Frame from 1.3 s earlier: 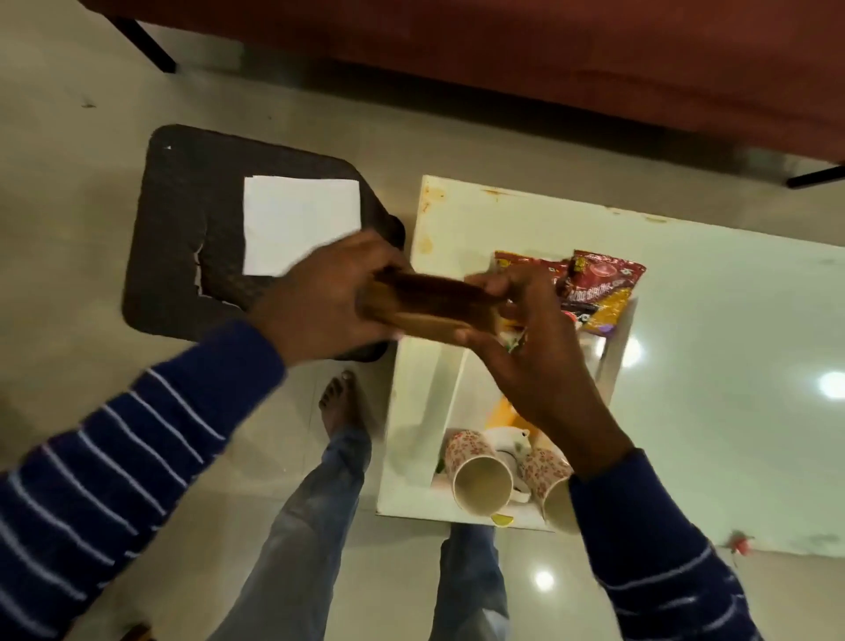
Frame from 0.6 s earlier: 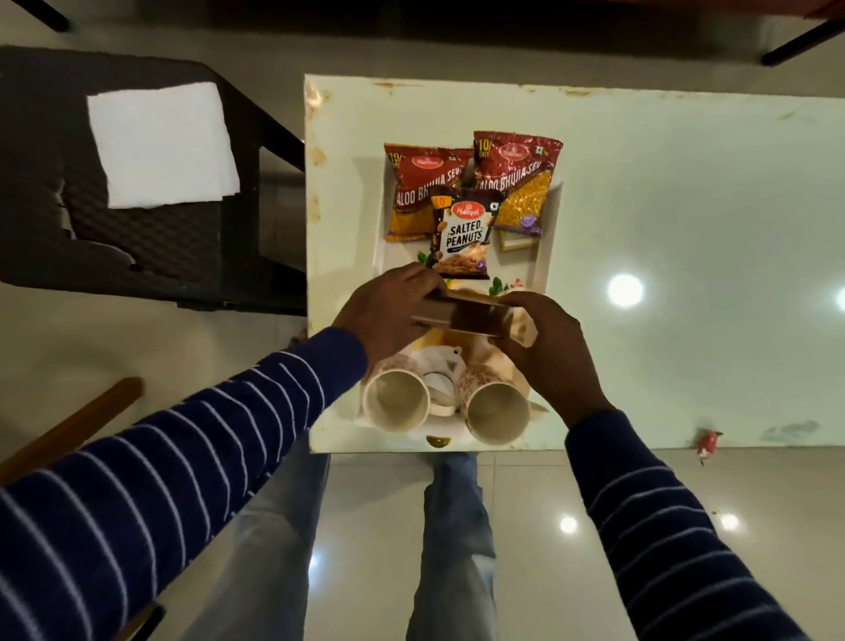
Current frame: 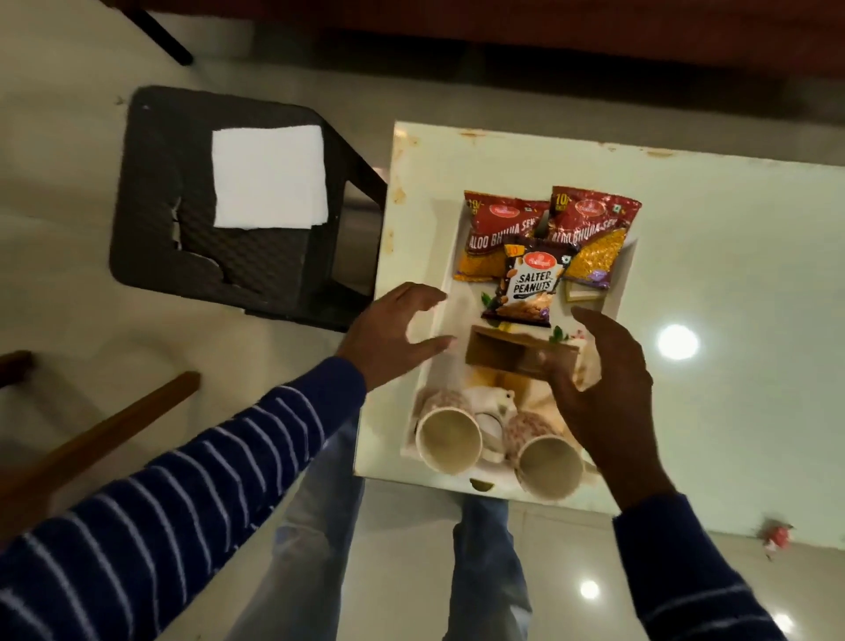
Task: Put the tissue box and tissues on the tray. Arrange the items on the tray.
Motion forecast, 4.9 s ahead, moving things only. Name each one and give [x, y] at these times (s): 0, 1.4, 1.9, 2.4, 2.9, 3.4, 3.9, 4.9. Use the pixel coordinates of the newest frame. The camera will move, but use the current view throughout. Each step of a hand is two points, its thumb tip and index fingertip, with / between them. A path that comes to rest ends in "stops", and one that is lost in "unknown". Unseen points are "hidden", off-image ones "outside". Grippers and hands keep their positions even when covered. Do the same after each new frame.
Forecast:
stack of white tissues: [269, 177] [285, 187] [347, 196] [452, 231] [477, 248] [514, 281] [536, 360] [526, 357]
left hand: [453, 340]/[444, 299] [245, 186]/[244, 179] [309, 185]/[332, 173] [417, 243]/[426, 235] [451, 191]/[484, 209] [503, 250]/[506, 250] [494, 364]/[516, 335] [423, 359]/[426, 342]
right hand: [544, 355]/[577, 310] [309, 173]/[308, 173] [394, 180]/[385, 164] [502, 217]/[486, 186] [504, 299]/[475, 261] [568, 315]/[556, 281] [590, 379]/[587, 354] [629, 360]/[623, 344]

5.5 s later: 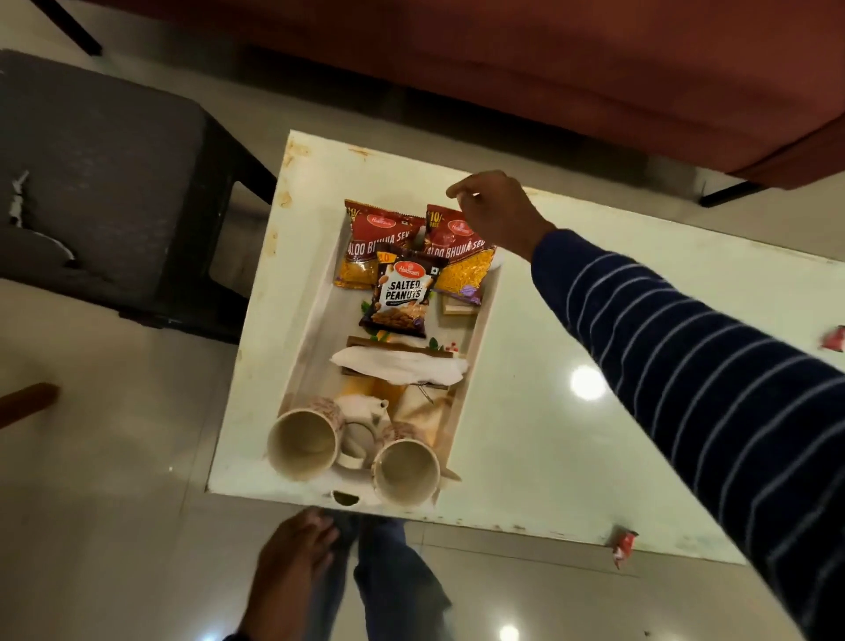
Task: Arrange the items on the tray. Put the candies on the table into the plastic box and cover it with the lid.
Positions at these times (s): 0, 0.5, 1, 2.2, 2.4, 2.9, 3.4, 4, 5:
white serving tray with mugs and snacks: [389, 359] [389, 359] [392, 361] [628, 374] [635, 374] [631, 375] [634, 374] [651, 369] [651, 369]
left hand: [319, 519]/[330, 509] [339, 492]/[354, 484] [315, 478]/[329, 469] [500, 333]/[495, 353] [511, 332]/[503, 349] [507, 338]/[505, 353] [512, 339]/[524, 354] [616, 295]/[588, 253] outside
right hand: [464, 193]/[450, 195] [434, 202]/[455, 222] [452, 216]/[458, 227] [769, 395]/[758, 401] [768, 396]/[756, 402] [759, 390]/[744, 393] [755, 390]/[737, 393] outside outside

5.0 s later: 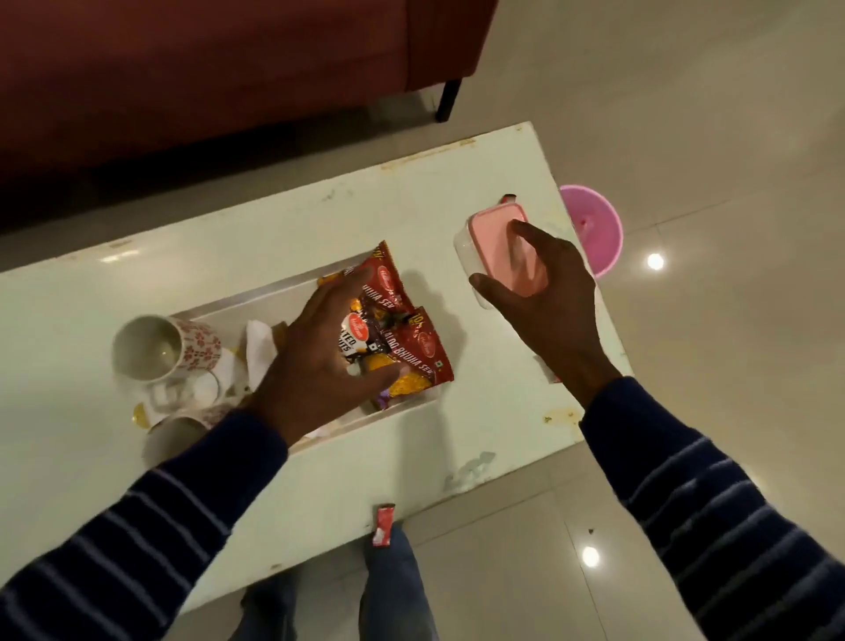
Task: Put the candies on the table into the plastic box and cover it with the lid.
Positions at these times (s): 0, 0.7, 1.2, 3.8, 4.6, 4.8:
clear plastic box: [491, 260] [190, 447] [134, 449] [345, 401] [309, 467] [283, 505]
pink rectangular lid: [508, 250] [217, 421] [180, 418] [490, 365] stops
red wrapped candy: [549, 369] [549, 369] [549, 369] hidden [343, 430] [327, 457]
left hand: [406, 368]/[365, 269] [272, 461]/[206, 366] [244, 466]/[156, 358] [374, 447]/[322, 354] [336, 517]/[275, 424] [315, 553]/[255, 456]
right hand: [470, 277]/[510, 225] [180, 466]/[234, 370] [142, 462]/[196, 370] [542, 361]/[543, 347] [385, 480]/[389, 457] [378, 538]/[410, 505]

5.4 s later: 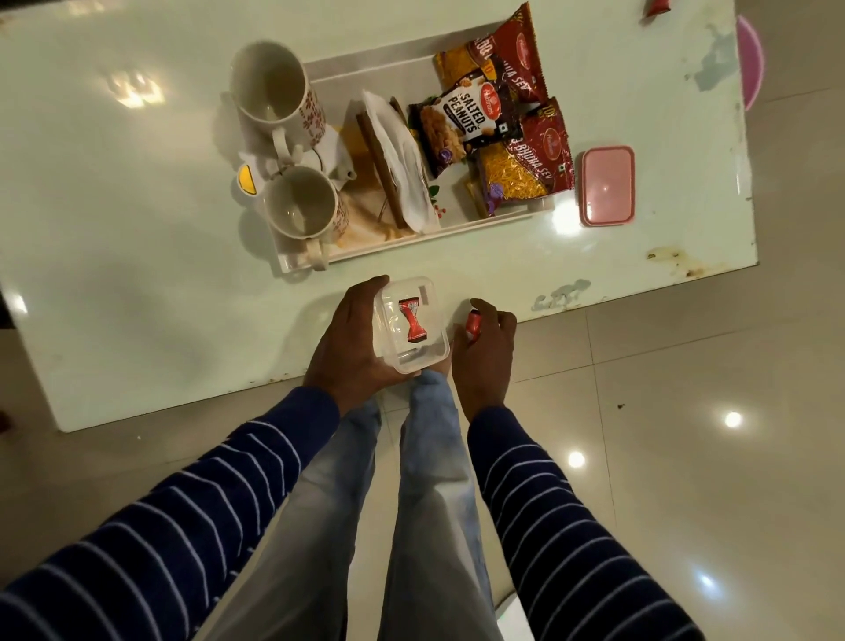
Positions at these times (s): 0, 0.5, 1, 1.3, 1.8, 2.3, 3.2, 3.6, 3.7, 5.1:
clear plastic box: [412, 324] [412, 301] [413, 215] [491, 172] [636, 64] [634, 48] [618, 71] [586, 107] [579, 106] [589, 127]
pink rectangular lid: [607, 186] [607, 186] [607, 186] [607, 186] [607, 186] [607, 186] [607, 186] [608, 175] [601, 180] [597, 118]
red wrapped candy: [412, 320] [411, 297] [416, 207] [495, 164] [643, 56] [641, 42] hidden hidden hidden hidden
red wrapped candy: [473, 324] [485, 288] [403, 208] [477, 171] [622, 62] [621, 46] hidden hidden hidden hidden
red wrapped candy: [657, 8] [657, 8] [657, 8] [657, 8] [657, 8] [618, 53] [555, 124] [531, 154] [526, 153] hidden
left hand: [427, 365]/[384, 278] [428, 337]/[385, 256] [441, 248]/[384, 162] [523, 223]/[450, 129] [670, 111]/[592, 20] [664, 92]/[591, 7] [651, 113]/[575, 30] [621, 143]/[540, 66] [620, 140]/[534, 69] [622, 174]/[585, 66]
right hand: [462, 327]/[474, 302] [471, 289]/[487, 266] [414, 193]/[452, 152] [594, 74]/[640, 28] outside [670, 6]/outside [691, 47]/[705, 2] [579, 196]/[633, 152] [574, 196]/[626, 156] [656, 76]/[611, 94]

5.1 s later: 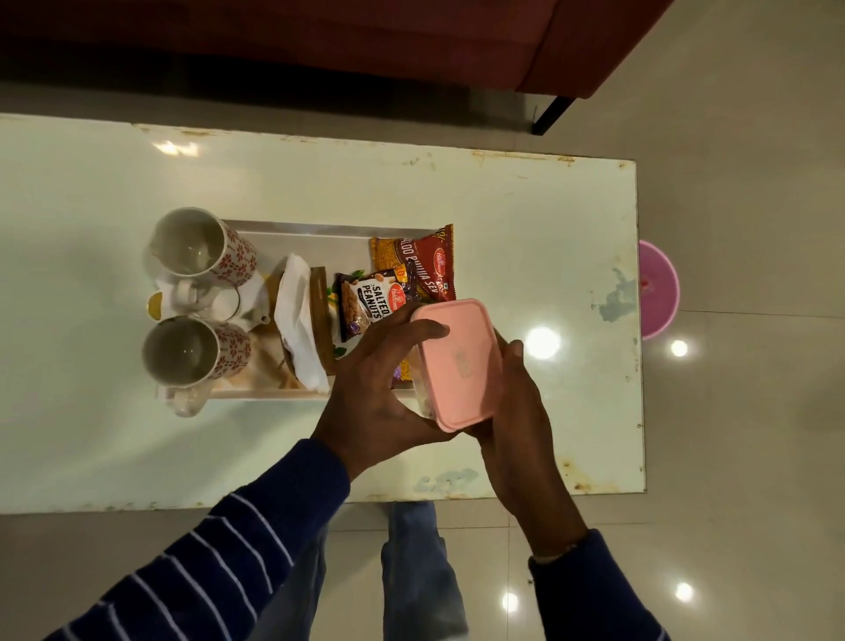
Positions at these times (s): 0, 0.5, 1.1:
clear plastic box: [446, 371] [483, 377] [514, 397]
pink rectangular lid: [458, 363] [493, 369] [521, 393]
left hand: [467, 425]/[441, 327] [513, 417]/[485, 306] [499, 359]/[505, 334]
right hand: [509, 345]/[481, 340] [530, 364]/[502, 349] [575, 354]/[525, 355]

